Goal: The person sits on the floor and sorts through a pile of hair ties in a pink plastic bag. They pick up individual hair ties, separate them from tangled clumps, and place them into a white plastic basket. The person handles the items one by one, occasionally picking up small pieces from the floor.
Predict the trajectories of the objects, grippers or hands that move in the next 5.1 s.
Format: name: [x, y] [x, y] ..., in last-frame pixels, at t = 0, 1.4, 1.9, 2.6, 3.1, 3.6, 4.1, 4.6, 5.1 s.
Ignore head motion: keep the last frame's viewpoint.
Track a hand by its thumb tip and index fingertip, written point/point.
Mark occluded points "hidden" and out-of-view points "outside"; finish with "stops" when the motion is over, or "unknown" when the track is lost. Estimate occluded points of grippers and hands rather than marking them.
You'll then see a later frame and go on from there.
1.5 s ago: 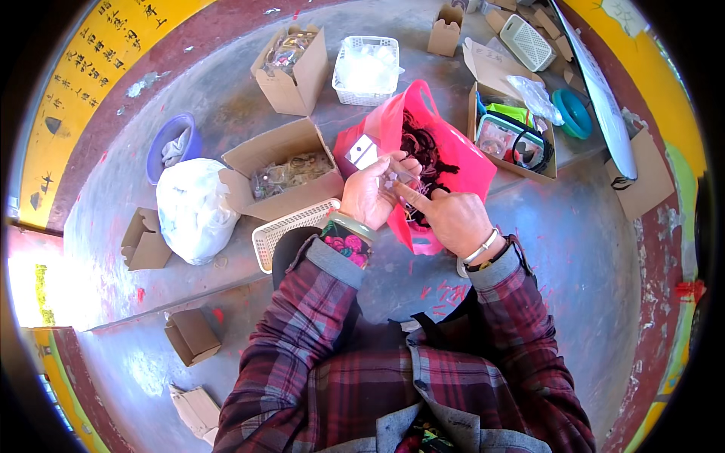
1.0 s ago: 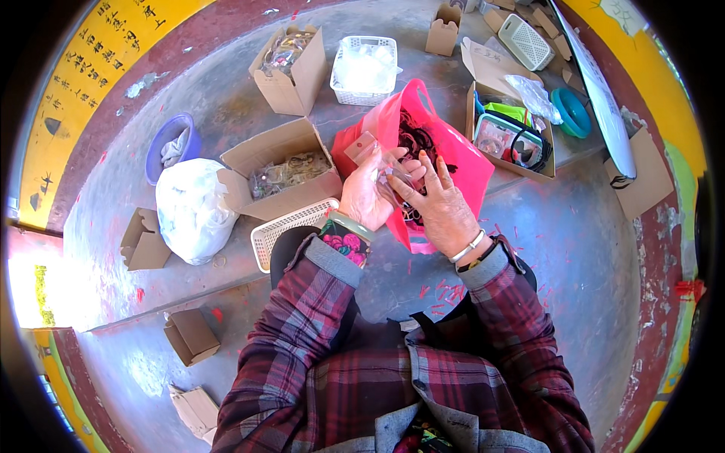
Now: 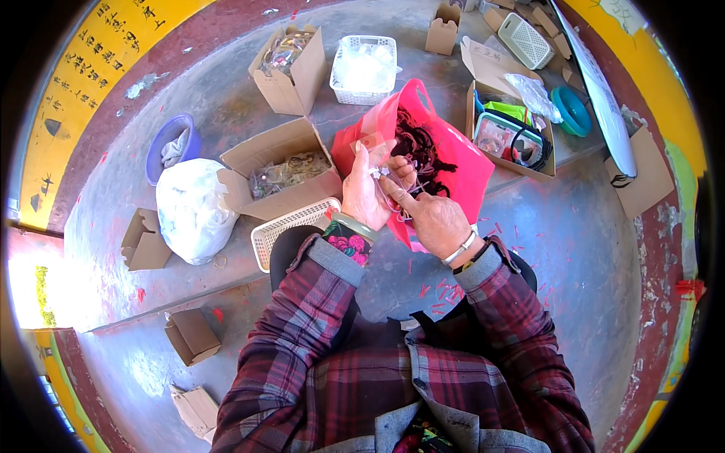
clear packet of hair ties on a card: [383, 170] [392, 171] [390, 173] [382, 167] [397, 162] [424, 180] [422, 192] [426, 199] [426, 201]
left hand: [358, 144]/[394, 145] [386, 155]/[416, 154] [377, 152]/[394, 142] [358, 143]/[376, 136] [373, 150]/[384, 132] [423, 185]/[419, 163] [425, 186]/[431, 177] [429, 196]/[436, 184] [432, 201]/[439, 190]
right hand: [415, 209]/[389, 179] [421, 204]/[405, 164] [415, 206]/[390, 173] [417, 197]/[408, 170] [418, 184]/[421, 178] [451, 189]/[453, 188] [450, 178]/[444, 164] [438, 189]/[435, 180] [435, 195]/[436, 193]

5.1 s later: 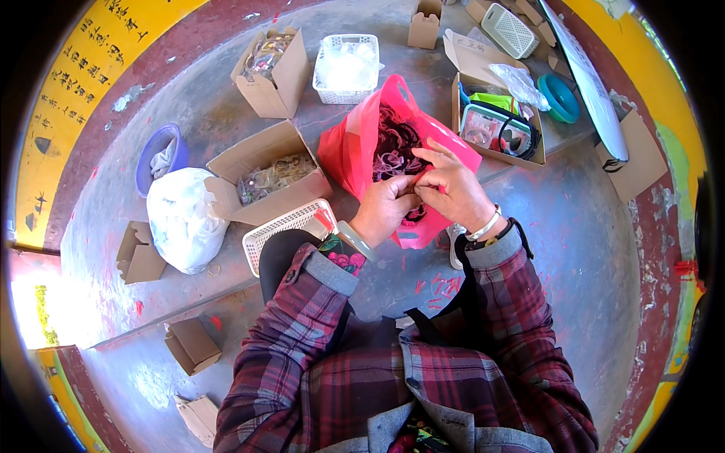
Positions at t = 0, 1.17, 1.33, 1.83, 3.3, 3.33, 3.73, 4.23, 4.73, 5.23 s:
left hand: [420, 196]/[427, 184] [419, 193]/[425, 185] [418, 190]/[425, 182] [418, 194]/[424, 191] [403, 171]/[410, 170] [403, 170]/[409, 170] [402, 172]/[409, 169] [398, 169]/[406, 165] [395, 167]/[405, 166] [413, 185]/[424, 186]
right hand: [423, 190]/[424, 188] [434, 192]/[432, 184] [432, 189]/[431, 180] [432, 197]/[431, 191] [425, 174]/[422, 170] [424, 174]/[422, 170] [424, 170]/[422, 167] [421, 173]/[418, 168] [422, 170]/[419, 166] [418, 177]/[414, 175]

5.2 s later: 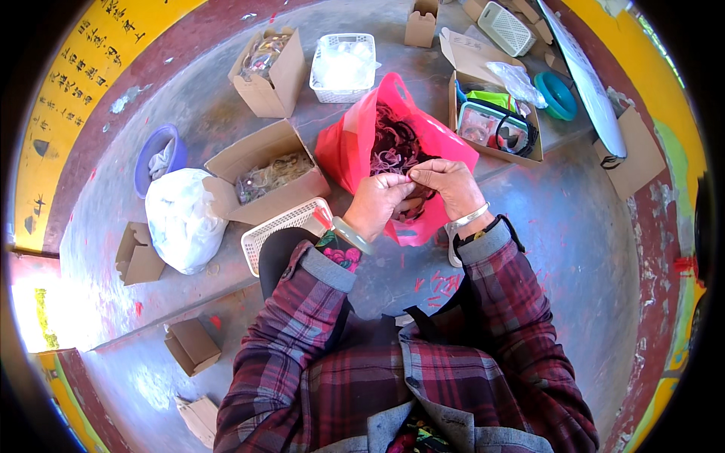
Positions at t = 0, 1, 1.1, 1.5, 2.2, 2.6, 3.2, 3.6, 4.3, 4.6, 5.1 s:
thin red peel-off strip: hidden hidden hidden hidden hidden hidden hidden hidden hidden [416, 176] [472, 162]
left hand: [411, 183]/[422, 184] [406, 183]/[411, 181] [407, 184]/[412, 181] [405, 190]/[410, 185] [403, 193]/[410, 192] [403, 197]/[412, 190] [404, 199]/[410, 195] [406, 198]/[411, 193] [410, 190]/[414, 181] [409, 185]/[416, 182] [401, 176]/[415, 178]
right hand: [416, 174]/[412, 172] [417, 188]/[415, 177] [417, 189]/[416, 178] [417, 191]/[418, 187] [412, 196]/[415, 190] [414, 197]/[416, 192] [414, 197]/[416, 192] [413, 196]/[415, 193] [422, 183]/[423, 181] [426, 177]/[423, 178] [483, 164]/[479, 165]

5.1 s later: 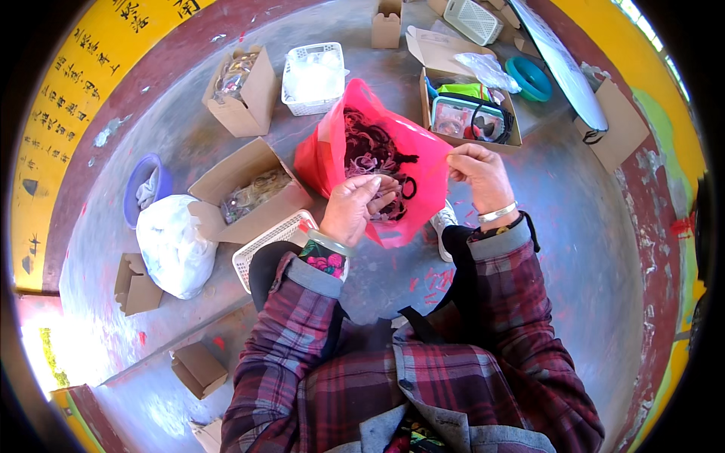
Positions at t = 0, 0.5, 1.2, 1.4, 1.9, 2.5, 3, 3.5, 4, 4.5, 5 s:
thin red peel-off strip: [444, 156] [520, 235] hidden hidden hidden hidden hidden hidden hidden hidden hidden
right hand: [455, 157]/[451, 158] [526, 238]/[523, 233] [540, 270]/[539, 266] [543, 231]/[539, 232] [402, 178]/[399, 174] [403, 181]/[403, 180] [403, 184]/[399, 175] [407, 184]/[397, 175] [411, 188]/[397, 184] stops

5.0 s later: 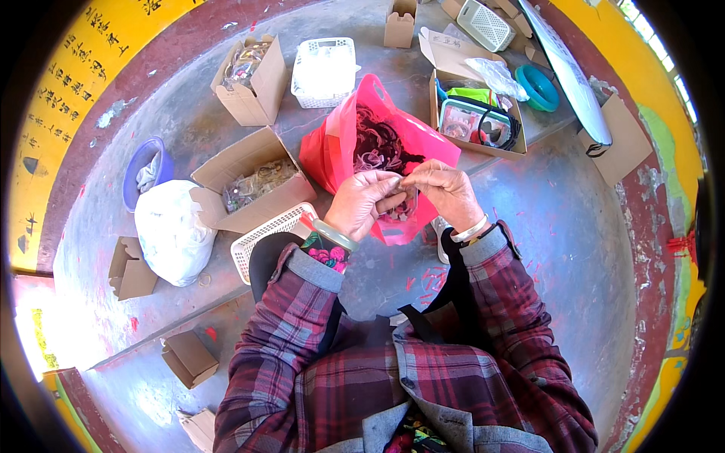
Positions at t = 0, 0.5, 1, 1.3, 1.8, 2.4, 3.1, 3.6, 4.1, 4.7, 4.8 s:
left hand: [392, 180]/[402, 180] [392, 176]/[402, 176] [406, 189]/[406, 187] [400, 183]/[404, 185] [400, 182]/[407, 183] [407, 196]/[407, 199] [403, 186]/[407, 188] [396, 181]/[400, 185] [397, 179]/[403, 181] [401, 179]/[405, 183] [394, 178]/[398, 180]
right hand: [415, 184]/[404, 181] [414, 180]/[411, 175] [414, 183]/[413, 183] [414, 183]/[415, 185] [419, 179]/[419, 182] [412, 186]/[413, 190] [412, 186]/[413, 187] [419, 175]/[416, 178] [421, 178]/[419, 177] [426, 173]/[422, 175] [426, 172]/[420, 175]

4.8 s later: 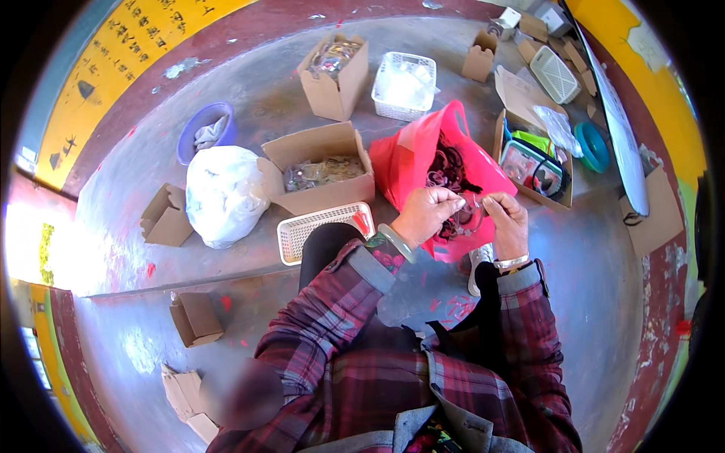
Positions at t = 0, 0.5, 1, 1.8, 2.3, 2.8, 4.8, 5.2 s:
clear packet of hair ties on a card: [467, 214] [313, 146] [335, 155] hidden hidden hidden hidden hidden
left hand: [461, 200]/[462, 202] [299, 141]/[305, 138] [325, 144]/[325, 143] [274, 230]/[274, 233] [321, 249]/[317, 253] [345, 238]/[336, 228] [341, 229]/[337, 231] [337, 231]/[334, 232]
right hand: [489, 201]/[483, 202] [480, 199]/[471, 205] [471, 201]/[463, 208] [488, 197]/[480, 205] [516, 185]/[507, 197] [493, 191]/[485, 204] [477, 198]/[473, 213] [476, 198]/[472, 214]

